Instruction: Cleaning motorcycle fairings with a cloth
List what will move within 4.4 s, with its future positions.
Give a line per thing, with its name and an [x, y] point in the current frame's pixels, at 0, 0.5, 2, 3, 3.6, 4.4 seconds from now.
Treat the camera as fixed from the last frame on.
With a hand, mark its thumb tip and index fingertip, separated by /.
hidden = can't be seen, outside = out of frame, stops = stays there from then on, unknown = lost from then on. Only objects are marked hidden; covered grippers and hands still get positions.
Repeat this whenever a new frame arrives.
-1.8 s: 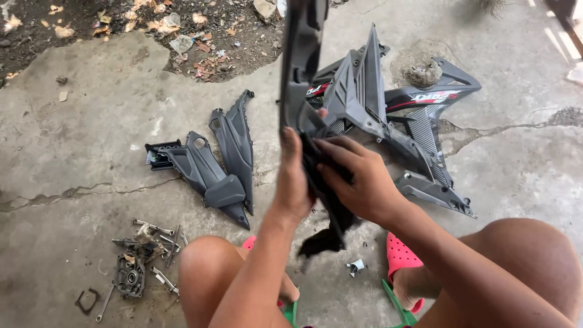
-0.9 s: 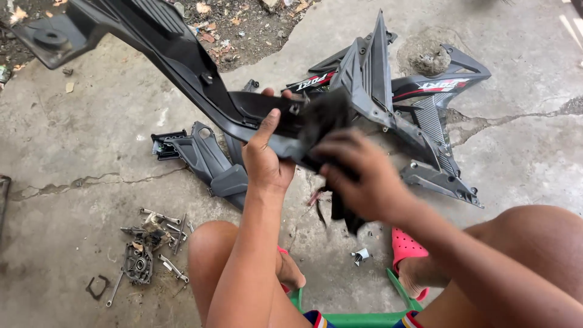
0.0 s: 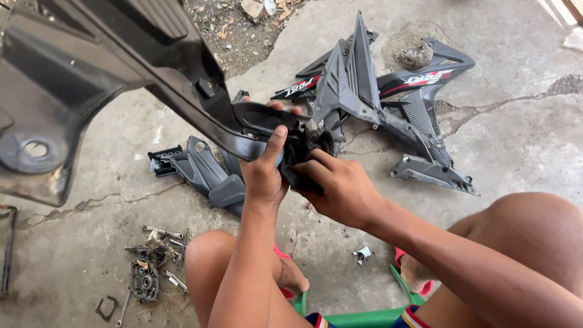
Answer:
long black plastic fairing panel: [169, 77] [193, 85] [309, 95] [298, 99] [268, 99] [315, 100]
black cleaning cloth: [305, 157] [330, 151] [342, 164] [326, 128] [334, 126] [337, 163]
left hand: [285, 129]/[255, 99] [272, 130]/[276, 109] [298, 132]/[314, 111] [288, 132]/[291, 119] [271, 124]/[273, 111] [293, 132]/[313, 117]
right hand: [299, 187]/[298, 172] [323, 138]/[317, 102] [339, 160]/[335, 151] [331, 141]/[345, 92] [369, 98]/[368, 111] [322, 150]/[342, 130]

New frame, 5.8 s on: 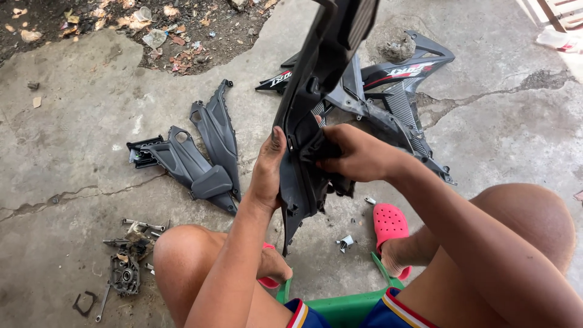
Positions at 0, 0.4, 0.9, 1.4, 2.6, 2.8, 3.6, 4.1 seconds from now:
long black plastic fairing panel: [312, 89] [320, 90] [323, 86] [319, 90] [328, 89] [332, 90] [215, 91] [223, 78]
black cleaning cloth: [326, 157] [325, 159] [328, 147] [330, 150] [326, 127] [323, 136] [328, 132] [310, 173]
left hand: [276, 133]/[295, 123] [286, 138]/[299, 122] [291, 124]/[313, 111] [279, 125]/[300, 112] [290, 129]/[320, 117] [287, 131]/[312, 123] [237, 110]/[240, 92] [241, 121]/[263, 99]
right hand: [313, 164]/[312, 160] [309, 146]/[319, 154] [305, 143]/[311, 139] [324, 110]/[335, 143] [303, 144]/[314, 129] [294, 155]/[310, 129] [325, 112]/[328, 122] [321, 170]/[301, 145]

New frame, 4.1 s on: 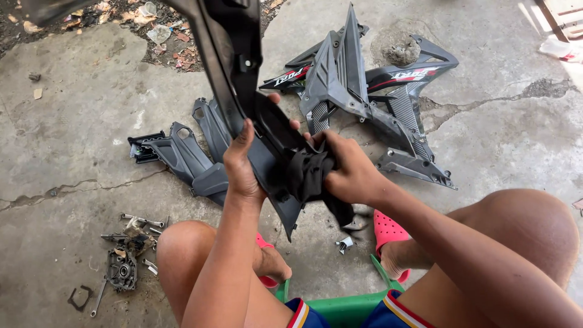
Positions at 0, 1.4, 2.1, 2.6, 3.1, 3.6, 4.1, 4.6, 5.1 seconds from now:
long black plastic fairing panel: [235, 77] [168, 70] [155, 101] [208, 60] [261, 107] [297, 78] [328, 84] [342, 88] [309, 90]
black cleaning cloth: [317, 175] [311, 154] [298, 170] [318, 162] [306, 164] [344, 151] [313, 121] [322, 169] [297, 157]
left hand: [252, 121]/[274, 100] [243, 115]/[210, 110] [266, 119]/[256, 120] [275, 115]/[267, 105] [279, 116]/[287, 109] [290, 158]/[274, 80] [308, 185]/[317, 126] [306, 185]/[308, 150] [281, 171]/[306, 122]
right hand: [328, 173]/[308, 147] [331, 157]/[314, 149] [305, 162]/[310, 154] [328, 136]/[324, 139] [311, 168]/[329, 161] [360, 100]/[361, 103] [320, 142]/[313, 116] [330, 145]/[329, 132] [306, 174]/[295, 150]

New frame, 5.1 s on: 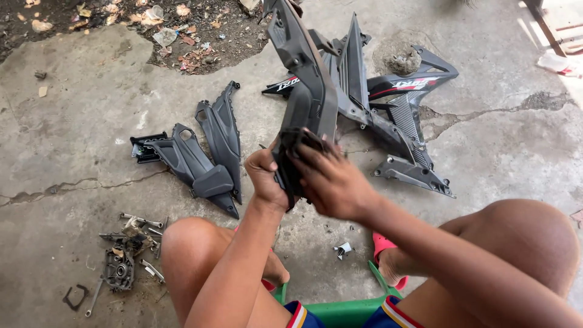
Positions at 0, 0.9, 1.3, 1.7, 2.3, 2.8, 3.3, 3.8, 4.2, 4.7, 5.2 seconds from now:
long black plastic fairing panel: [310, 96] [318, 96] [328, 117] [330, 127] [332, 133] [337, 130] [331, 146] [337, 135] [333, 123] [333, 135] [342, 154]
black cleaning cloth: [296, 159] [332, 161] [333, 148] [325, 140] [341, 147] [339, 134] [340, 142] [331, 149] [340, 146] [349, 150] [370, 121]
left hand: [281, 173]/[306, 126] [281, 131]/[309, 110] [319, 156]/[321, 123] [329, 167]/[332, 132] [332, 165]/[336, 136] [345, 162]/[332, 145] [338, 168]/[332, 140] [337, 170]/[335, 128] [348, 173]/[334, 125] [343, 180]/[338, 137] [328, 175]/[351, 132]
right hand: [305, 176]/[295, 153] [334, 130]/[330, 148] [332, 155]/[337, 141] [318, 159]/[329, 132] [337, 124]/[335, 122] [349, 115]/[349, 117] [333, 134]/[335, 129] [332, 154]/[333, 148] [337, 145]/[332, 125] [339, 134]/[338, 126] [365, 111]/[365, 97]

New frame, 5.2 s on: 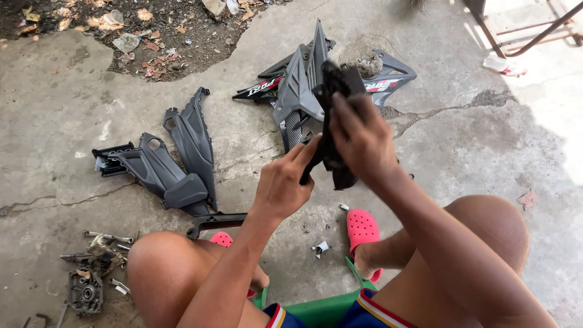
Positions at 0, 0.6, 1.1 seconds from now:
long black plastic fairing panel: [314, 155] [324, 149] [295, 145]
black cleaning cloth: [339, 123] [361, 111] [311, 141]
left hand: [302, 176]/[321, 134] [326, 184]/[317, 139] [309, 163]/[297, 137]
right hand: [334, 114]/[333, 101] [380, 72]/[369, 73] [311, 138]/[313, 126]

